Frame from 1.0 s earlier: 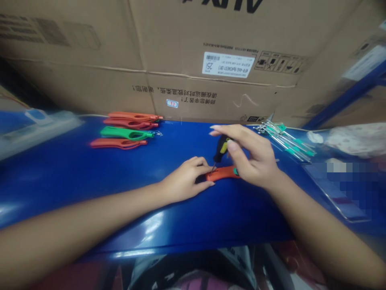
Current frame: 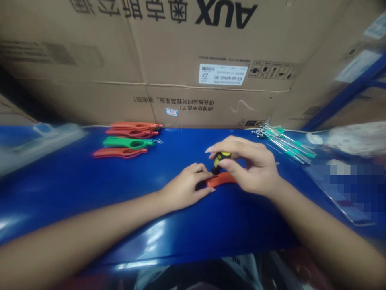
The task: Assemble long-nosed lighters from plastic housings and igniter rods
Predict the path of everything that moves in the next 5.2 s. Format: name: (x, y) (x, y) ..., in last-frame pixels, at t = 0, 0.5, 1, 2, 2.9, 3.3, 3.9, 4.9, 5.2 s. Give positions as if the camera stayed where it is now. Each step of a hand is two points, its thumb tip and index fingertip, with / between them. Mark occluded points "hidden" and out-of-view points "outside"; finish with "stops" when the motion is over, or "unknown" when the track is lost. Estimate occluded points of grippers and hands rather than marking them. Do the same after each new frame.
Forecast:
black and yellow screwdriver: (220, 161) (239, 146) (255, 129) hidden hidden hidden hidden (273, 145) (273, 145)
assembled orange long-nosed lighter: (226, 178) (225, 174) (204, 135) (202, 130) stops
orange housing cover half: hidden hidden hidden hidden hidden hidden (145, 124) (213, 180) (209, 176)
orange housing base half: hidden hidden hidden hidden hidden hidden (145, 127) (212, 184) (208, 179)
left hand: (215, 190)/(217, 180) (211, 184)/(214, 176) (189, 140)/(191, 137) (169, 145)/(169, 142) (144, 139)/(146, 138) (132, 130)/(131, 129) (154, 128)/(152, 131) (195, 187)/(203, 171) (193, 183)/(198, 171)
right hand: (220, 159)/(209, 152) (222, 149)/(226, 136) (239, 130)/(243, 126) (251, 148)/(251, 143) (249, 146)/(244, 143) (248, 152)/(244, 145) (250, 149)/(248, 143) (236, 154)/(238, 142) (233, 156)/(229, 151)

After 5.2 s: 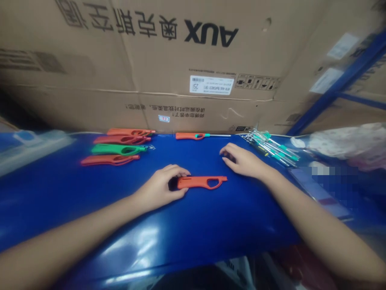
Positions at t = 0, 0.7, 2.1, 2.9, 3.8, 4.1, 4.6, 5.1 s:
orange housing cover half: (201, 181) (203, 164) (198, 174) (199, 171) stops
orange housing base half: (201, 184) (201, 178) (199, 191) (201, 188) (200, 187) (200, 187) (200, 186) (189, 183)
metal igniter rod with wires: hidden hidden hidden hidden hidden (277, 144) (284, 126) (233, 143)
left hand: (185, 189)/(191, 177) (185, 185)/(187, 172) (187, 186)/(192, 180) (190, 197)/(196, 181) (189, 197)/(195, 182) (189, 196)/(195, 183) (188, 195)/(196, 184) (177, 189)/(186, 182)
right hand: (224, 161)/(221, 156) (218, 161)/(218, 165) (212, 183)/(214, 180) (253, 141)/(251, 141) (274, 148)/(273, 145) (271, 146)/(273, 144) (278, 129)/(279, 127) (228, 145)/(229, 144)

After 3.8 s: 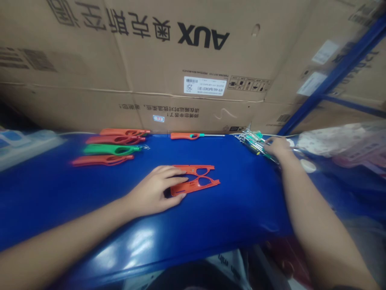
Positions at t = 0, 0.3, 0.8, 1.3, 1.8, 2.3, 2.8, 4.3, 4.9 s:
orange housing base half: (194, 185) (194, 186) (194, 185) (183, 182) stops
metal igniter rod with wires: hidden (268, 143) (273, 126) (225, 142) (199, 165) (193, 174) (191, 178) (191, 188) (192, 187)
left hand: (183, 195)/(189, 181) (182, 194)/(189, 181) (182, 193)/(189, 183) (170, 188)/(180, 181) (176, 167)/(174, 160) (181, 175)/(179, 175) (182, 187)/(183, 172) (182, 194)/(188, 188) (182, 195)/(188, 187)
right hand: (265, 147)/(264, 144) (263, 145)/(264, 143) (267, 128)/(268, 127) (220, 144)/(221, 143) (199, 168)/(194, 169) (200, 178)/(193, 176) (201, 179)/(192, 176) (195, 190)/(191, 187) (196, 191)/(194, 186)

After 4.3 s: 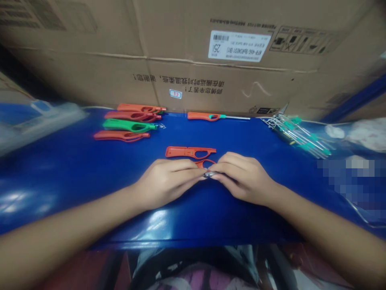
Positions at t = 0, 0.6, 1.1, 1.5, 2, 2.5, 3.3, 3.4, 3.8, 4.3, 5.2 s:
metal igniter rod with wires: (210, 174) (211, 174) (210, 180) (213, 174) (210, 170) (221, 168) (227, 168) (228, 167) (225, 168) (228, 164) (227, 160)
left hand: (199, 179)/(207, 174) (199, 180)/(207, 173) (203, 186)/(207, 184) (205, 179)/(207, 178) (203, 177)/(208, 173) (202, 181)/(211, 166) (197, 167)/(203, 166) (197, 168)/(204, 167) (197, 167)/(204, 165) (197, 167)/(204, 166) (194, 164)/(203, 161)
right hand: (215, 177)/(210, 172) (216, 178)/(213, 172) (214, 182)/(216, 178) (216, 177)/(214, 172) (214, 173)/(214, 173) (214, 170)/(236, 175) (223, 170)/(241, 176) (223, 170)/(239, 175) (228, 165)/(234, 170) (227, 162)/(235, 165) (226, 159)/(231, 162)

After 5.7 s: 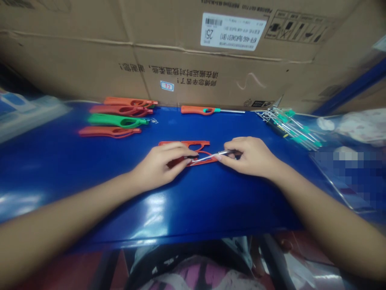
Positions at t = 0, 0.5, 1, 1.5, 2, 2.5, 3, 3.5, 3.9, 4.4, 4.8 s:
metal igniter rod with wires: (222, 153) (218, 157) (220, 154) (221, 156) (220, 157) (221, 157) (221, 159) (222, 160) (219, 162) stops
left hand: (189, 160)/(199, 156) (195, 173)/(206, 158) (192, 164)/(200, 156) (192, 165)/(200, 156) (192, 165)/(198, 156) (193, 165)/(199, 157) (194, 165)/(199, 158) (192, 165)/(199, 159) (193, 166)/(196, 162) stops
right hand: (216, 157)/(235, 160) (216, 154)/(235, 165) (216, 155)/(234, 160) (217, 159)/(227, 157) (219, 158)/(226, 159) (220, 157)/(224, 159) (217, 159)/(222, 161) (219, 160)/(219, 162) (210, 166)/(209, 164) stops

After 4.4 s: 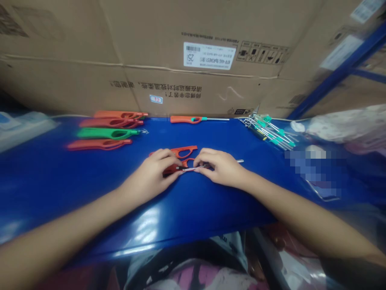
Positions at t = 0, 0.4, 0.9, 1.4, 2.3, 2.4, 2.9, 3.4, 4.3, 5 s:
left hand: (182, 171)/(183, 168) (182, 170)/(184, 167) (183, 171)/(186, 170) (181, 169)/(188, 166) (180, 165)/(185, 163) (180, 165)/(184, 163) (181, 163)/(184, 160) (182, 164)/(184, 162) (182, 164)/(183, 162) (182, 167)/(183, 167)
right hand: (197, 168)/(196, 168) (198, 169)/(196, 168) (197, 170)/(193, 170) (197, 170)/(194, 170) (197, 171)/(194, 169) (197, 171)/(195, 169) (196, 173)/(192, 168) (194, 173)/(195, 170) (192, 170)/(195, 170) (194, 178)/(187, 177)

